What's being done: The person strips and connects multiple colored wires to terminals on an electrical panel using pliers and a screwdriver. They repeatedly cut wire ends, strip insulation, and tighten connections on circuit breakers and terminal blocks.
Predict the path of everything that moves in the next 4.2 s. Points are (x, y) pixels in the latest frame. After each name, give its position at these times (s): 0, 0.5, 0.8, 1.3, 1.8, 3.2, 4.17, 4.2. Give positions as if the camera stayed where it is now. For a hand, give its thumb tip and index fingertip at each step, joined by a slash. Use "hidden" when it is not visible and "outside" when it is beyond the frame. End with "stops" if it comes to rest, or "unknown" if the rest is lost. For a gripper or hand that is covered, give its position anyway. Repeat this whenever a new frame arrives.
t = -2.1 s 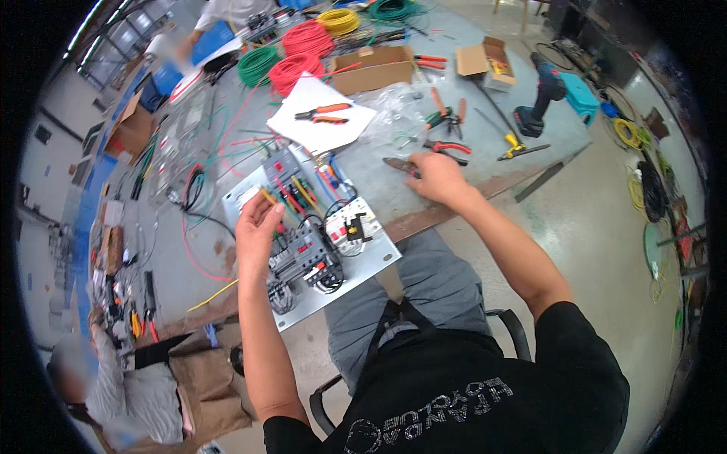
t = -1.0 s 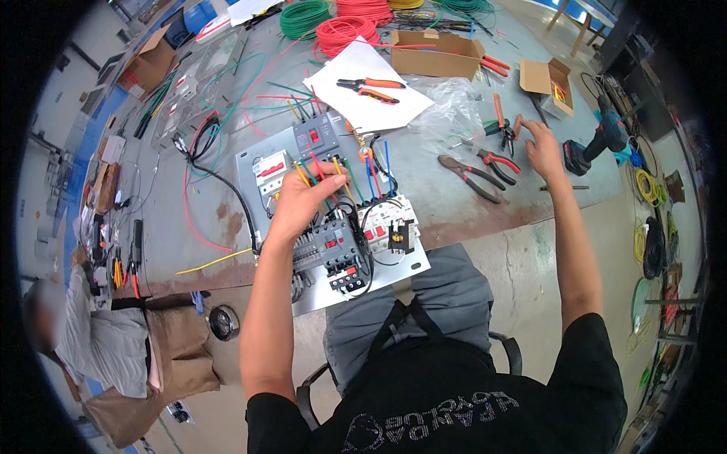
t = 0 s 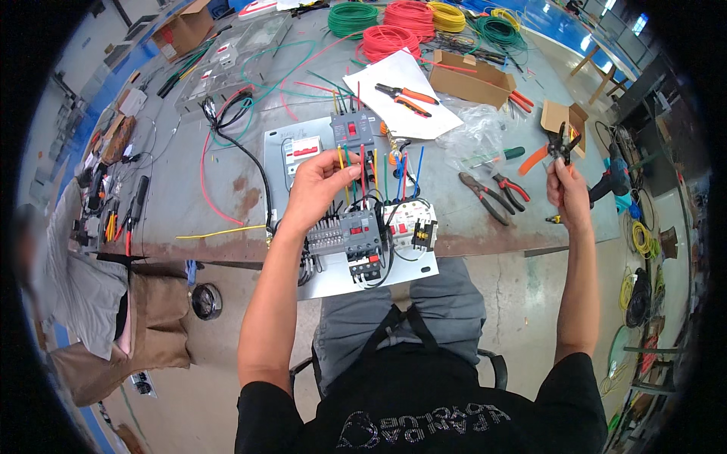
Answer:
orange-handled wire stripper: (553, 154) (491, 190) (495, 191) (466, 120) (351, 137) (350, 142) stops
left hand: (357, 169)/(358, 160) (343, 160)/(347, 156) (340, 156)/(348, 156) (334, 154)/(344, 153) (333, 157)/(339, 150) stops
right hand: (555, 160)/(549, 172) (493, 195)/(485, 187) (511, 193)/(497, 165) (459, 143)/(448, 109) (377, 140)/(344, 125) (375, 148)/(347, 132) stops

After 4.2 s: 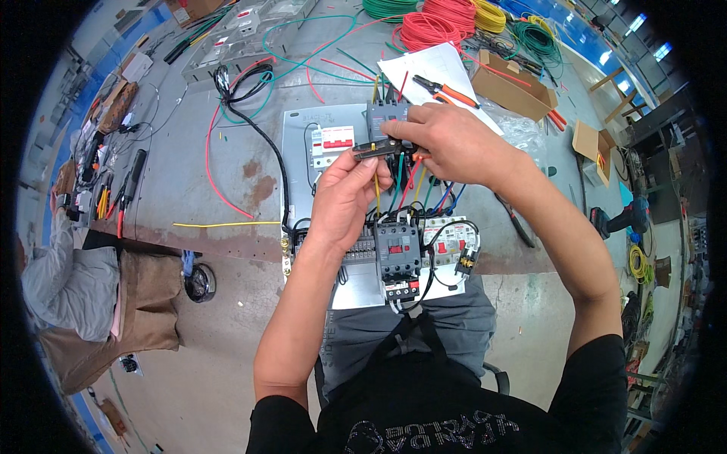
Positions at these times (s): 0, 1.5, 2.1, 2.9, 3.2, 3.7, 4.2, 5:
orange-handled wire stripper: (401, 146) (401, 147) (532, 40) (424, 144) (420, 150) (419, 153) (418, 151) (542, 47)
short yellow wire: (377, 184) (377, 184) (379, 185) (372, 160) (372, 161) (374, 162) (367, 164) (377, 161)
left hand: (370, 158)/(379, 154) (369, 154)/(378, 154) (369, 154)/(380, 153) (392, 156)/(397, 155) (390, 158)/(397, 155) (392, 158)/(398, 158) (390, 158)/(394, 157) (396, 159)/(400, 156)
right hand: (422, 154)/(388, 128) (422, 155)/(388, 129) (511, 24)/(493, 22) (437, 155)/(415, 130) (430, 160)/(412, 133) (430, 163)/(415, 138) (429, 163)/(413, 139) (513, 58)/(508, 45)

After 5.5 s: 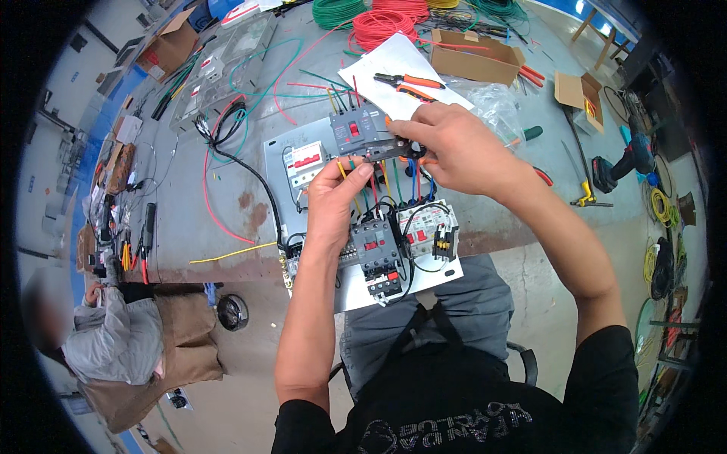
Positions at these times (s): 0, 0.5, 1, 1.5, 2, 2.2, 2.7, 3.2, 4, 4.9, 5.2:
orange-handled wire stripper: (409, 149) (401, 158) (396, 157) (395, 157) (395, 155) (395, 155) (505, 30) (475, 163) (417, 178) (411, 175) (410, 174)
left hand: (367, 166)/(366, 161) (362, 171)/(362, 159) (361, 170)/(363, 157) (363, 169)/(366, 154) (363, 168)/(367, 155) (364, 167)/(368, 154) (360, 163)/(364, 156) (377, 188)/(370, 176) (377, 179)/(386, 174) (384, 181)/(392, 178) (384, 179)/(393, 178)
right hand: (432, 157)/(395, 128) (416, 162)/(388, 139) (413, 164)/(389, 142) (412, 161)/(386, 140) (416, 160)/(383, 138) (417, 159)/(384, 137) (474, 23)/(463, 16) (463, 176)/(456, 151) (426, 192)/(422, 167) (420, 186)/(418, 161) (421, 185)/(419, 161)

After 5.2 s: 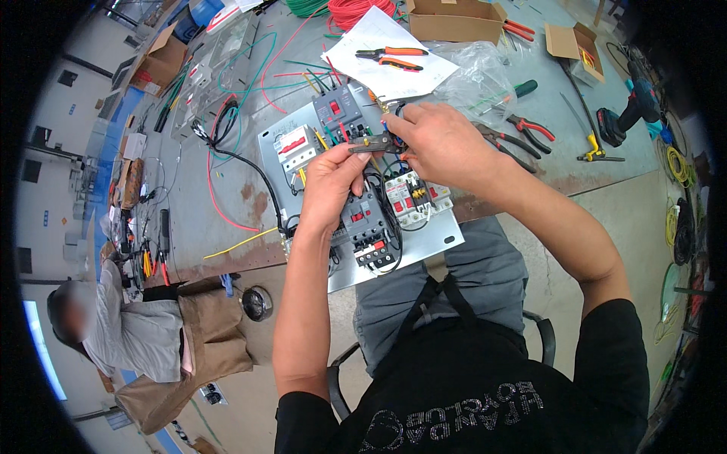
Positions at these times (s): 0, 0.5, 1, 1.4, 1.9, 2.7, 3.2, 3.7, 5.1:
orange-handled wire stripper: (393, 143) (394, 142) (395, 141) (394, 142) (394, 141) (396, 137) (490, 17) (430, 135) (404, 138)
left hand: (367, 152)/(377, 150) (368, 152)/(378, 149) (367, 153)/(377, 148) (367, 154)/(375, 150) (369, 152)/(378, 150) (369, 149)/(380, 147) (368, 143)/(376, 139) (363, 144)/(362, 142) (376, 148)/(384, 147)
right hand: (406, 153)/(400, 128) (414, 150)/(390, 119) (413, 149)/(389, 117) (408, 148)/(397, 124) (408, 146)/(398, 123) (415, 146)/(393, 119) outside (437, 147)/(418, 122) (414, 148)/(405, 123)

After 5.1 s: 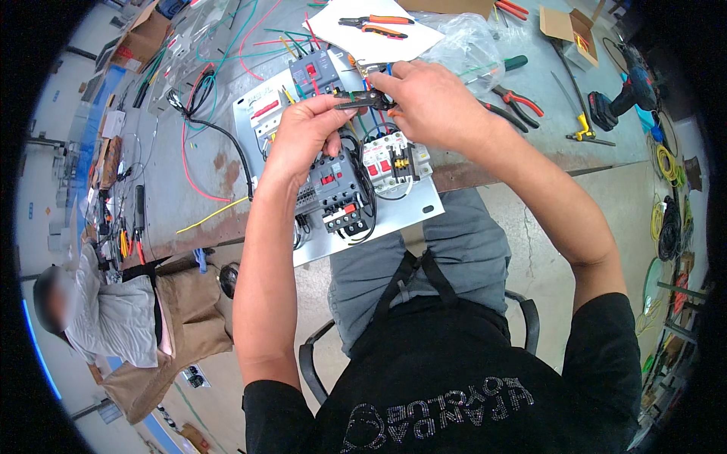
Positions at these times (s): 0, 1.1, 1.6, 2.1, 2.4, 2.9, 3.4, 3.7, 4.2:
orange-handled wire stripper: (382, 101) (381, 96) (405, 90) (430, 86) (417, 102) (402, 102) stops
left hand: (351, 110)/(360, 110) (355, 106)/(362, 110) (357, 104)/(361, 109) (365, 116)/(359, 104) (368, 109)/(370, 106) (372, 107)/(377, 108) stops
right hand: (392, 111)/(384, 86) (397, 106)/(379, 79) (423, 17)/(414, 6) (439, 100)/(416, 68) (427, 115)/(415, 88) (413, 116)/(405, 88) (415, 113)/(405, 86) (415, 112)/(405, 85) (422, 107)/(397, 75)

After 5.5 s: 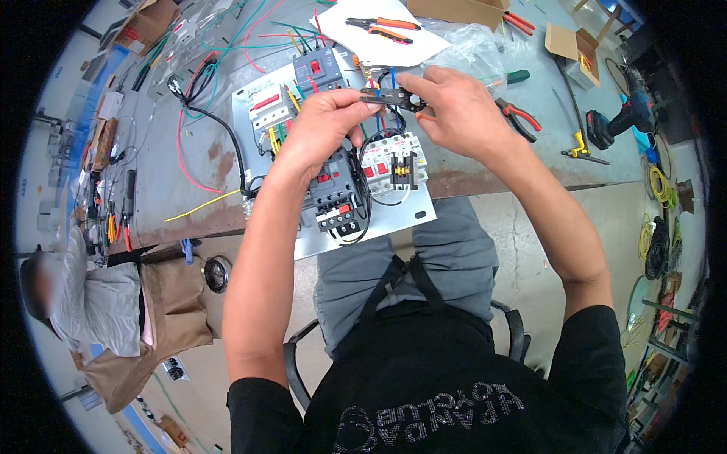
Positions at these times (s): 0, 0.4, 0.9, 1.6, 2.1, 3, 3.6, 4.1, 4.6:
orange-handled wire stripper: (408, 100) (408, 100) (407, 100) (408, 100) (519, 17) (415, 96) stops
left hand: (376, 104)/(382, 110) (376, 104)/(382, 111) (374, 106)/(382, 110) (377, 105)/(381, 112) (380, 106)/(382, 109) (375, 95)/(382, 95) (379, 96)/(388, 96) stops
right hand: (426, 113)/(403, 78) (425, 111)/(403, 80) (424, 111)/(402, 78) (425, 111)/(402, 78) outside (423, 112)/(417, 83) (426, 108)/(412, 77) stops

